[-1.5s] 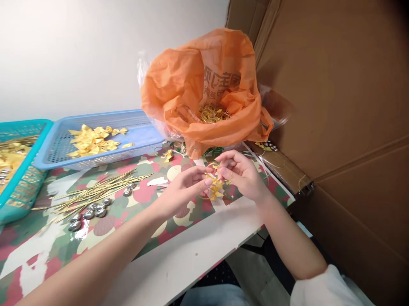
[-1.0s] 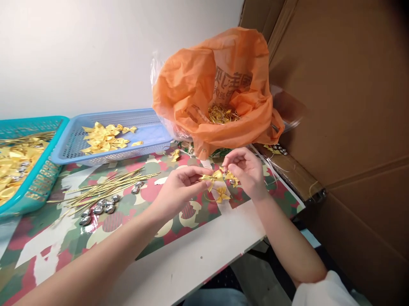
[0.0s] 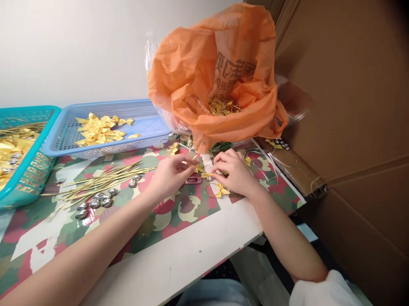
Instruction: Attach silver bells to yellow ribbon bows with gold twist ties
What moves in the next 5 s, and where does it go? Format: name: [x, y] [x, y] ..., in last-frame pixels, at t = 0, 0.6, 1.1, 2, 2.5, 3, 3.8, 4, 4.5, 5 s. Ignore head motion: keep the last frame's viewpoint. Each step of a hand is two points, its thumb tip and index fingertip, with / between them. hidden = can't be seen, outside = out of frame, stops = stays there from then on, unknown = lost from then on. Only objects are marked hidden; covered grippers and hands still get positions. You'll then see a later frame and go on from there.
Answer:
yellow ribbon bow with gold tie: [200, 170] [213, 167] [214, 168] [199, 169] [206, 177] [207, 180] [212, 173] [212, 171] [214, 177] [192, 217]
left hand: [199, 167]/[198, 166] [206, 166]/[208, 167] [208, 174]/[208, 172] [197, 168]/[200, 161] [206, 165]/[206, 174] [207, 166]/[206, 175] [208, 179]/[203, 177] [209, 180]/[203, 178] [212, 179]/[206, 180] [194, 225]/[193, 216]
right hand: [213, 173]/[214, 175] [218, 168]/[216, 176] [219, 169]/[219, 178] [230, 163]/[231, 165] [214, 170]/[215, 175] [213, 174]/[211, 178] [218, 177]/[228, 168] [222, 172]/[229, 166] [221, 171]/[226, 166] [194, 206]/[192, 210]

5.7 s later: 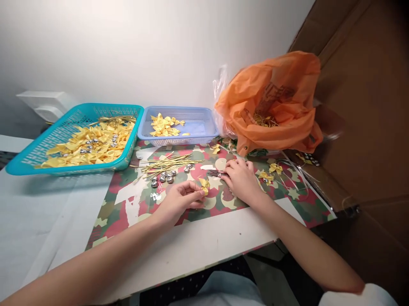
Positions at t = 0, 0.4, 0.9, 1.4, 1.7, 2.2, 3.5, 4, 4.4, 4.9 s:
small thread snips: [216, 173] [222, 166] [213, 186] [210, 189] [210, 189] [220, 178] [220, 178] [232, 174] [225, 179] [230, 172]
yellow ribbon bow with gold tie: [204, 185] [202, 186] [198, 187] [198, 188] [198, 189] [198, 188] [203, 196] [207, 191] [206, 195] [210, 191]
left hand: [207, 191]/[201, 195] [207, 190]/[200, 190] [203, 192]/[201, 187] [203, 193]/[201, 188] [202, 193]/[201, 188] [201, 192]/[199, 179] [205, 201]/[209, 193] [208, 200]/[204, 196] [211, 189]/[204, 188] [211, 193]/[206, 187]
right hand: [222, 175]/[225, 175] [229, 172]/[227, 177] [217, 189]/[217, 182] [215, 191]/[216, 184] [215, 191]/[217, 186] [223, 181]/[221, 182] [222, 182]/[223, 188] [211, 187]/[228, 188] [210, 192]/[225, 190] [227, 178]/[230, 188]

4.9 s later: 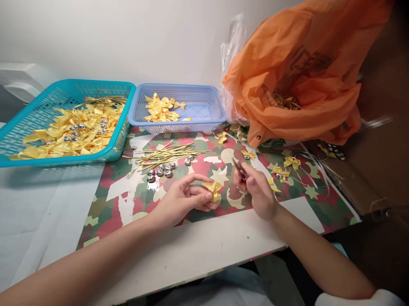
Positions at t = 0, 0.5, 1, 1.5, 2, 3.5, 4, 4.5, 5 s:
small thread snips: [240, 170] [225, 186] [225, 187] [223, 186] [223, 184] [289, 168] [301, 160] [317, 148] [296, 147]
yellow ribbon bow with gold tie: [214, 190] [208, 186] [209, 188] [208, 187] [207, 186] [257, 171] stops
yellow ribbon bow with silver bell: [280, 173] [280, 173] [280, 173] [280, 173] [280, 173] [277, 169] [247, 167] [241, 167] [241, 171]
yellow ribbon bow with gold tie: [292, 162] [292, 162] [292, 162] [292, 162] [292, 162] [292, 162] [292, 162] [292, 162] [282, 168]
left hand: [216, 194]/[210, 184] [211, 192]/[204, 187] [213, 194]/[207, 189] [212, 193]/[205, 189] [212, 193]/[205, 188] [236, 172]/[235, 171] [244, 173]/[239, 164] [237, 171]/[231, 165] [234, 179]/[237, 179]
right hand: [237, 178]/[239, 188] [230, 185]/[237, 197] [228, 187]/[235, 198] [226, 183]/[239, 199] [226, 183]/[235, 198] [279, 173]/[285, 171] [264, 168]/[274, 183] [287, 154]/[305, 160] [288, 164]/[298, 163]

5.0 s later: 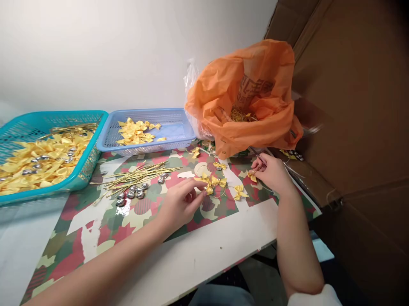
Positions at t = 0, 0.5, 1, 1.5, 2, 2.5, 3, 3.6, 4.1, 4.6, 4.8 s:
small thread snips: [257, 156] [248, 161] [228, 170] [254, 166] [222, 182] [221, 184] [226, 172] [232, 169] [232, 166] [234, 167] [238, 166]
yellow ribbon bow with gold tie: [252, 175] [233, 187] [217, 192] [211, 185] [208, 183] [207, 184] [209, 183] [212, 186] [211, 188] [213, 191] [212, 187]
left hand: [203, 192]/[206, 191] [221, 201]/[219, 188] [228, 200]/[222, 195] [216, 188]/[207, 191] [213, 186]/[201, 189] [214, 186]/[203, 191] [209, 185]/[205, 188] [217, 193]/[212, 190] [218, 192]/[209, 191] [216, 193]/[211, 189] [214, 191]/[206, 188]
right hand: [254, 171]/[260, 169] [229, 175]/[245, 174] [217, 188]/[230, 183] [243, 179]/[247, 179] [220, 185]/[229, 190] [217, 186]/[226, 192] [224, 175]/[233, 187] [213, 180]/[228, 182] [213, 183]/[230, 181] [213, 184]/[224, 184] [216, 182]/[231, 179]

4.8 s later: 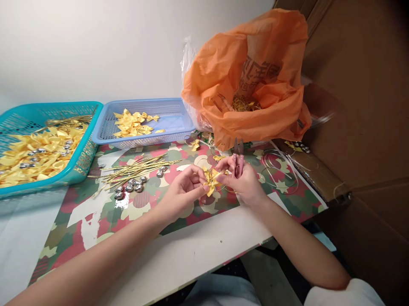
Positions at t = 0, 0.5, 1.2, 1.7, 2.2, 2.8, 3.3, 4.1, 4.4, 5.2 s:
small thread snips: [239, 158] [245, 159] [225, 179] [224, 178] [223, 179] [223, 179] [246, 164] [289, 150] [256, 147] [341, 160]
left hand: [214, 185]/[205, 182] [207, 182]/[203, 182] [211, 183]/[207, 176] [211, 185]/[208, 177] [210, 185]/[207, 178] [209, 185]/[206, 177] [207, 181]/[204, 175] [195, 182]/[199, 189] [197, 176]/[196, 169] [269, 189]/[267, 189]
right hand: [216, 176]/[232, 172] [248, 161]/[244, 176] [224, 184]/[231, 183] [220, 182]/[228, 182] [219, 182]/[229, 183] [218, 181]/[230, 184] [234, 163]/[246, 171] [259, 144]/[275, 155] [243, 154]/[256, 158] [344, 165]/[336, 166]

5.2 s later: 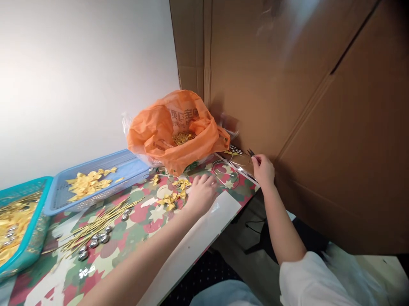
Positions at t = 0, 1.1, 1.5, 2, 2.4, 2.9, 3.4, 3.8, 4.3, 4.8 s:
long thin gold twist tie: hidden [186, 178] [207, 165] [166, 220] [157, 244] [148, 246] stops
left hand: [214, 192]/[216, 193] [194, 161]/[192, 166] [203, 169]/[200, 169] [132, 239]/[128, 244] [96, 291]/[101, 290] [104, 276]/[107, 269] [127, 219]/[120, 229] [119, 208]/[119, 217] [145, 215]/[142, 217] [92, 213]/[102, 215]
right hand: [253, 158]/[253, 159] [223, 171]/[224, 162] [212, 165]/[218, 174] [193, 209]/[203, 217] [191, 213]/[199, 216] [168, 195]/[169, 197] [140, 206]/[139, 204] [164, 195]/[160, 195] [143, 204]/[143, 206] [141, 189]/[142, 192]

